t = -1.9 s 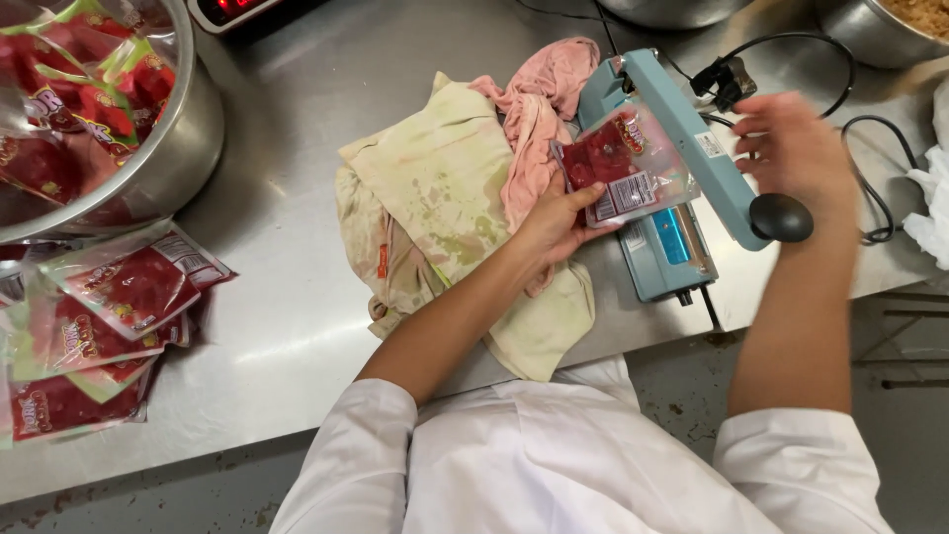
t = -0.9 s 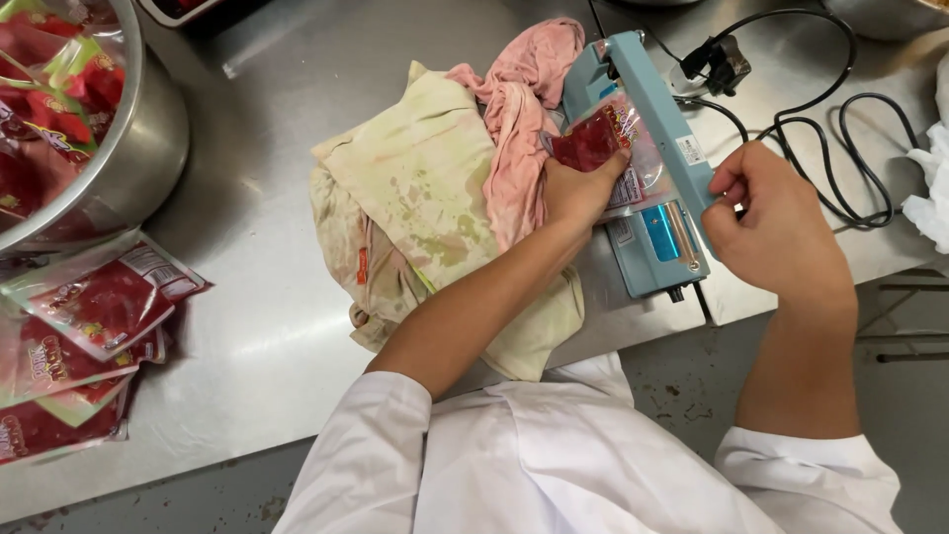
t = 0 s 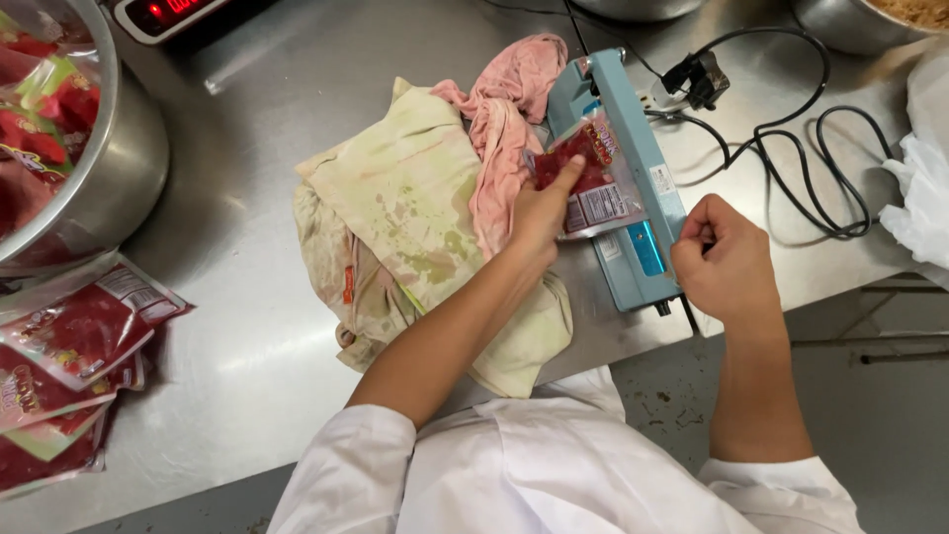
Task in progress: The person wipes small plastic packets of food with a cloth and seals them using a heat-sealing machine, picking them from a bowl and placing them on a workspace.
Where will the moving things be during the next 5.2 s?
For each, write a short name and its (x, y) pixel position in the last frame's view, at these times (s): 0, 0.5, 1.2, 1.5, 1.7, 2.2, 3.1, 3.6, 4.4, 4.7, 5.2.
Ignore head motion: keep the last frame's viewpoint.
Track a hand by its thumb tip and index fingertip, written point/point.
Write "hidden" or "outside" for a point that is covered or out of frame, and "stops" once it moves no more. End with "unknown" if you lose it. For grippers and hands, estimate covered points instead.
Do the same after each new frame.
red food packet: (587, 175) (584, 176) (585, 177) (585, 176) (583, 181) (582, 179) (542, 188) (422, 234) (409, 246) (406, 239) (402, 214)
pink wiping cloth: (500, 171) (500, 171) (500, 171) (500, 171) (500, 171) (500, 171) (500, 171) (509, 208) (453, 216) (473, 218) (470, 225)
left hand: (580, 157)/(567, 173) (580, 170)/(569, 174) (577, 174)/(566, 176) (576, 175)/(567, 175) (574, 172)/(566, 176) (565, 167)/(567, 177) (523, 189)/(533, 177) (382, 259)/(368, 262) (359, 264)/(369, 265) (353, 264)/(370, 266) (344, 260)/(357, 262)
right hand: (696, 248)/(693, 253) (694, 249)/(691, 249) (695, 247)/(689, 250) (699, 242)/(690, 246) (696, 249)/(691, 252) (694, 248)/(688, 249) (754, 188)/(738, 163) (500, 165)/(509, 114) (407, 214)/(382, 186) (418, 196)/(387, 173) (464, 248)/(461, 229)

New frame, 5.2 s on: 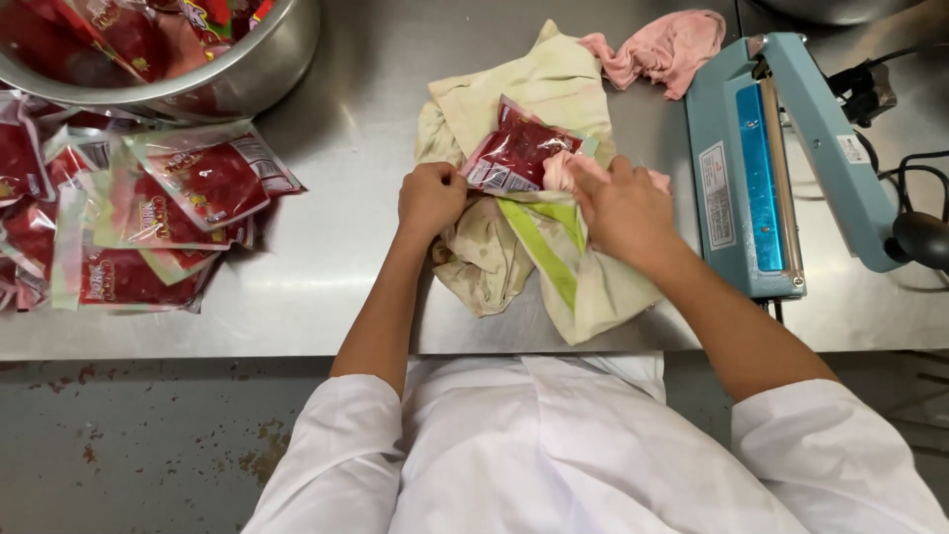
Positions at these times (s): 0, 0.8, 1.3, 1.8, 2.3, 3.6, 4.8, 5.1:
pink wiping cloth: (593, 175) (621, 222) (665, 186) (613, 185) (638, 205) (652, 223) (652, 209) (634, 214)
left hand: (457, 181)/(465, 188) (465, 178)/(451, 153) (630, 246)/(654, 207) (546, 249)/(545, 243) (542, 225)/(539, 216) (535, 238)/(532, 236) (533, 243)/(536, 242) (523, 209)/(520, 200)
right hand: (578, 198)/(576, 180) (621, 241)/(607, 230) (672, 166)/(685, 122) (606, 189)/(592, 158) (581, 228)/(584, 183) (574, 220)/(566, 210) (604, 178)/(592, 157) (612, 182)/(614, 142)

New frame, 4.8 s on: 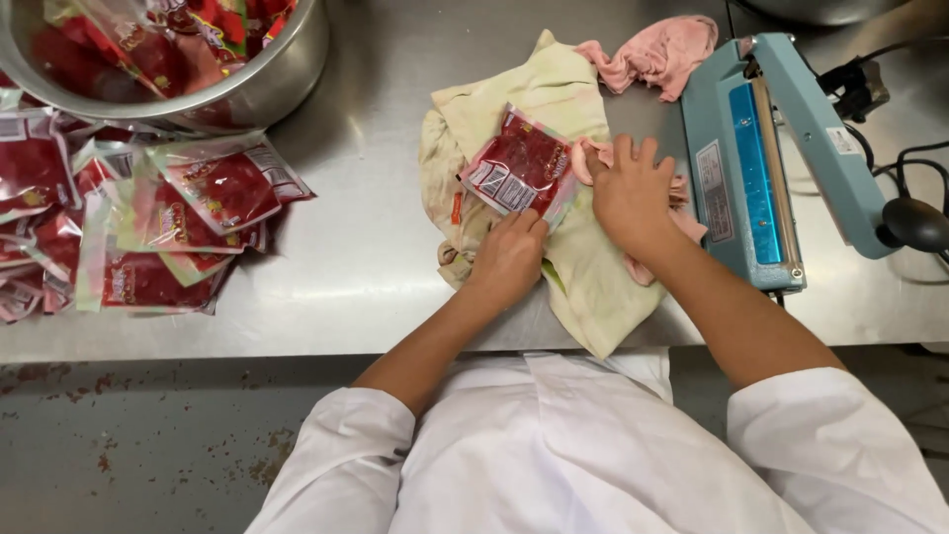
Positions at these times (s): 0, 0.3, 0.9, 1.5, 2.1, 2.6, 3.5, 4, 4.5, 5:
red food packet: (519, 166) (512, 164) (109, 159) outside stops
red food packet: hidden hidden hidden hidden outside (521, 185) (548, 177) (549, 177) (550, 182) (510, 210)
pink wiping cloth: (645, 200) (637, 199) (637, 203) (642, 199) (642, 214) (669, 199) stops
left hand: (536, 243)/(538, 241) (523, 207)/(521, 199) outside (121, 20)/outside outside (519, 166)/(536, 164) (489, 159)/(494, 161) (497, 153)/(506, 162) (491, 161)/(504, 166) (469, 162)/(476, 178)
right hand: (603, 178)/(591, 159) (611, 183)/(612, 144) (624, 198)/(620, 140) (621, 181)/(620, 140) (616, 183)/(625, 154) (539, 178)/(538, 158) (602, 169)/(602, 185) (606, 160)/(602, 161) (614, 172)/(608, 174) (558, 232)/(562, 199)

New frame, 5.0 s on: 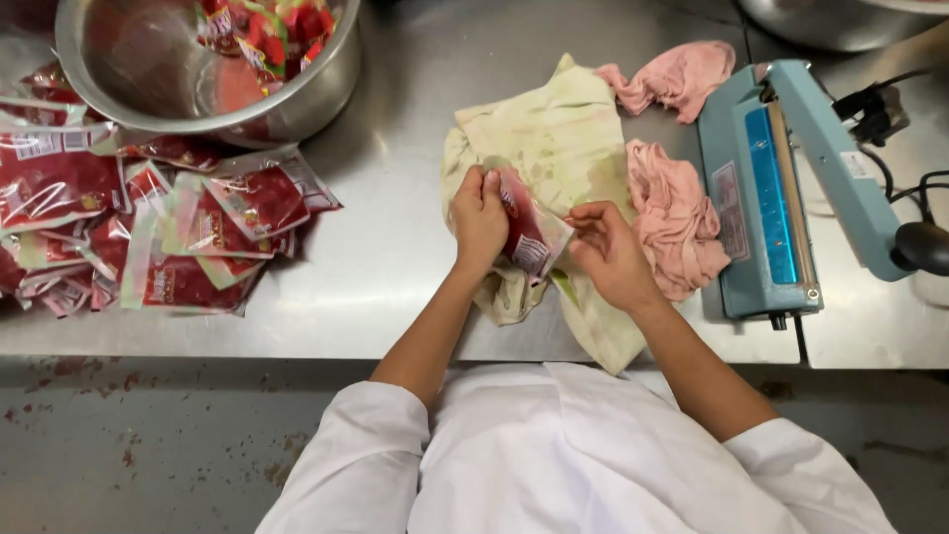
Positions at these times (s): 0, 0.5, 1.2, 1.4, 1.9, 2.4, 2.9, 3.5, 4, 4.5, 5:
red food packet: (528, 223) (557, 189) (554, 182) (561, 184) (561, 199) (562, 200) (511, 229) (540, 203) (510, 242) (518, 211) (563, 208)
pink wiping cloth: (672, 218) (672, 218) (672, 218) (672, 218) (672, 218) (682, 216) (549, 250) (603, 231) (547, 246) (585, 239) (664, 184)
left hand: (490, 175)/(496, 191) (491, 158)/(501, 179) (510, 158)/(519, 172) (507, 159)/(514, 173) (504, 184)/(515, 190) (510, 175)/(512, 191) (510, 188)/(508, 189) (511, 186)/(511, 185) (497, 210)/(495, 211) (504, 196)/(508, 191) (507, 191)/(508, 186)
right hand: (574, 245)/(579, 213) (622, 177)/(622, 184) (604, 167)/(601, 170) (628, 173)/(623, 180) (618, 190)/(611, 194) (696, 191)/(720, 162) (510, 240)/(480, 158) (630, 193)/(605, 164) (508, 235)/(489, 176) (587, 199)/(565, 176) (696, 156)/(704, 122)

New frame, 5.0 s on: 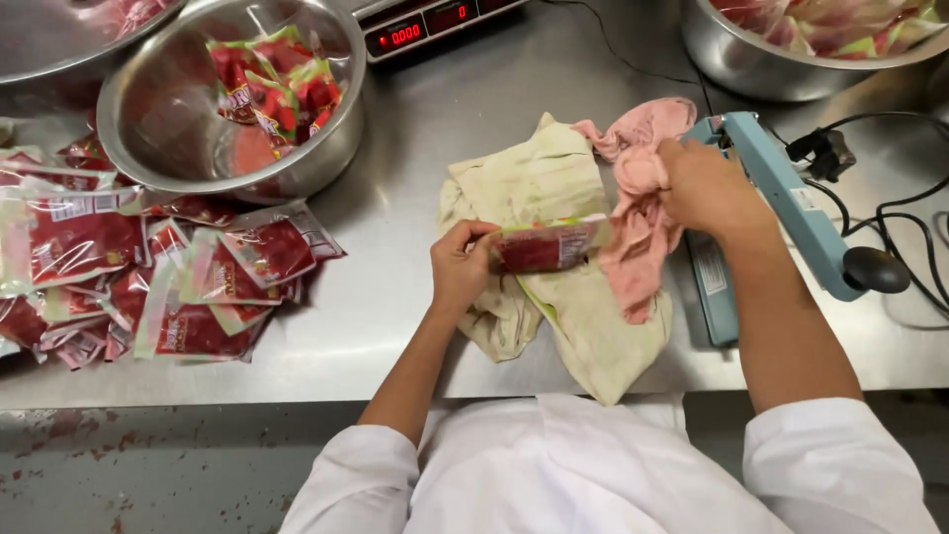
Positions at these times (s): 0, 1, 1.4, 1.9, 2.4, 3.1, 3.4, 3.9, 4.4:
red food packet: (549, 246) (722, 300) (720, 215) (704, 218) (701, 220) (700, 221) (703, 219) (704, 209) (709, 209)
pink wiping cloth: (641, 223) (618, 188) stops
blue heat sealer with lever: (768, 215) (768, 215) (768, 215) (753, 215) (746, 211) (747, 212) (755, 213) (747, 215) (747, 213)
left hand: (497, 233)/(497, 229) (680, 300)/(683, 289) (687, 235)/(674, 211) (683, 234)/(674, 210) (674, 217)/(674, 221) (675, 215)/(675, 215) (675, 215)/(675, 214) (673, 208)/(672, 197) (688, 213)/(686, 190)
right hand: (667, 197)/(671, 167) (781, 296)/(783, 324) (859, 168)/(831, 172) (810, 274)/(808, 266) (802, 281)/(799, 275) (804, 282)/(799, 274) (830, 263)/(815, 258) (804, 282)/(795, 277) (806, 284)/(796, 277)

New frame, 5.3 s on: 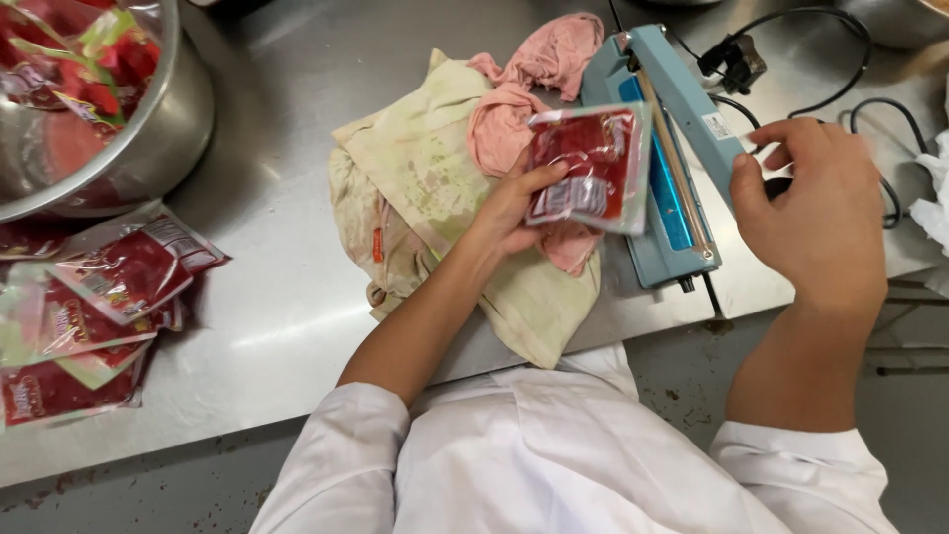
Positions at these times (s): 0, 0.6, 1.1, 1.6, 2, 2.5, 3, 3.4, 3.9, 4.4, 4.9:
red food packet: (587, 168) (457, 207) (451, 212) (435, 211) (429, 217) (430, 219) (437, 208) (435, 199) (440, 198) (437, 202) (437, 205)
pink wiping cloth: (512, 141) (539, 168) (529, 164) (508, 196) (470, 178) (491, 169) (545, 173) (530, 178) (582, 227) (562, 228) (566, 225)
left hand: (571, 172)/(567, 138) (464, 204)/(459, 165) (434, 191)/(420, 145) (392, 235)/(388, 239) (373, 237)/(378, 247) (379, 233)/(384, 238) (374, 237)/(379, 244) (406, 226)/(385, 199) (465, 256)/(461, 255) (467, 238)/(462, 249) (468, 273)/(466, 271)
right hand: (748, 158)/(751, 147) (502, 170)/(491, 136) (481, 162)/(503, 109) (459, 211)/(434, 186) (417, 214)/(401, 146) (413, 189)/(397, 149) (507, 204)/(501, 164) (488, 221)/(480, 196) (525, 285)/(530, 245) (500, 275)/(478, 244) (494, 256)/(479, 240)

